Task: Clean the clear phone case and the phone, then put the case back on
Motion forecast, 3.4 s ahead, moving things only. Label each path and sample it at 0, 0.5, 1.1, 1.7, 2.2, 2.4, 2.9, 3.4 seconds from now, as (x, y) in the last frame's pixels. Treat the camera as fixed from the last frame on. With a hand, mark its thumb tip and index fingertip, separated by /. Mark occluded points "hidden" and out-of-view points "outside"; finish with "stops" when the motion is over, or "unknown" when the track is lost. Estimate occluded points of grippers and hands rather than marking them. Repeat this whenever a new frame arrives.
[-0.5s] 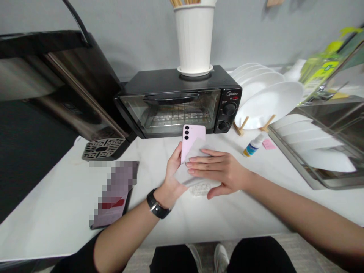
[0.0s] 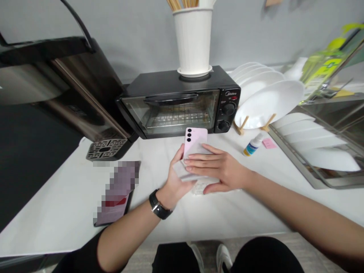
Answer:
white cleaning wipe: (191, 165) (192, 162) (192, 161) (192, 162) (191, 159) (202, 146) (201, 147) (201, 150)
left hand: (188, 146)/(201, 145) (189, 147)/(202, 145) (187, 146)/(201, 143) (185, 145)/(200, 142) (189, 146)/(202, 145) (187, 144)/(200, 140) (186, 143)/(199, 140) (182, 143)/(197, 137)
right hand: (205, 196)/(187, 168) (203, 189)/(186, 163) (202, 193)/(186, 170) (202, 188)/(187, 169) (202, 190)/(186, 166) (207, 159)/(197, 143) (208, 163)/(199, 146) (207, 164)/(195, 150)

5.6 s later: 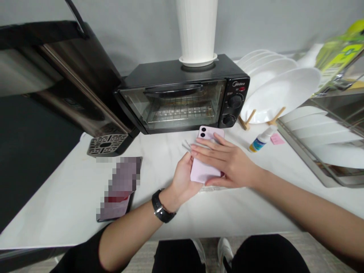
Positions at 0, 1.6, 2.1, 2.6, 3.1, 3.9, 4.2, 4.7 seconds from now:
white cleaning wipe: (193, 149) (187, 164) (188, 163) (189, 161) (189, 160) (205, 126) (194, 148) (193, 145)
right hand: (205, 186)/(193, 153) (206, 194)/(191, 168) (208, 196)/(191, 170) (206, 193)/(192, 168) (206, 191)/(191, 167) (208, 162)/(201, 133) (206, 180)/(192, 156) (204, 173)/(190, 155)

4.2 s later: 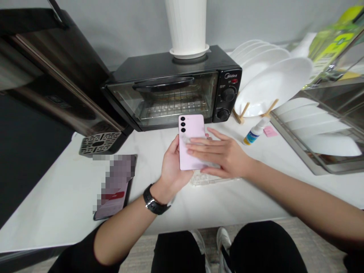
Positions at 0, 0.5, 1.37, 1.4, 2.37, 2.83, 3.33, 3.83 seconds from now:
pink smartphone: (192, 141) (189, 141) (194, 143) (194, 144) (197, 145) stops
white cleaning wipe: (188, 143) (188, 140) (193, 166) (192, 167) (195, 161) (196, 157) (195, 157) (193, 153)
right hand: (201, 174)/(186, 151) (199, 168)/(185, 150) (199, 186)/(183, 157) (200, 186)/(183, 159) (200, 186)/(183, 154) (200, 183)/(183, 152) (200, 185)/(183, 156) (202, 183)/(184, 165)

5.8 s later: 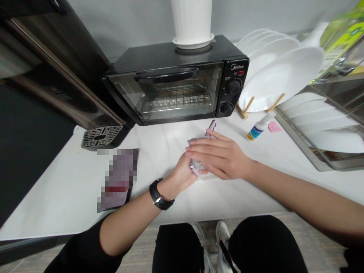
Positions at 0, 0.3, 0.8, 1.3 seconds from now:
white cleaning wipe: (196, 147) (195, 141) (196, 156) (198, 153)
right hand: (204, 163)/(189, 154) (203, 160)/(189, 146) (201, 181)/(182, 156) (201, 180)/(186, 150)

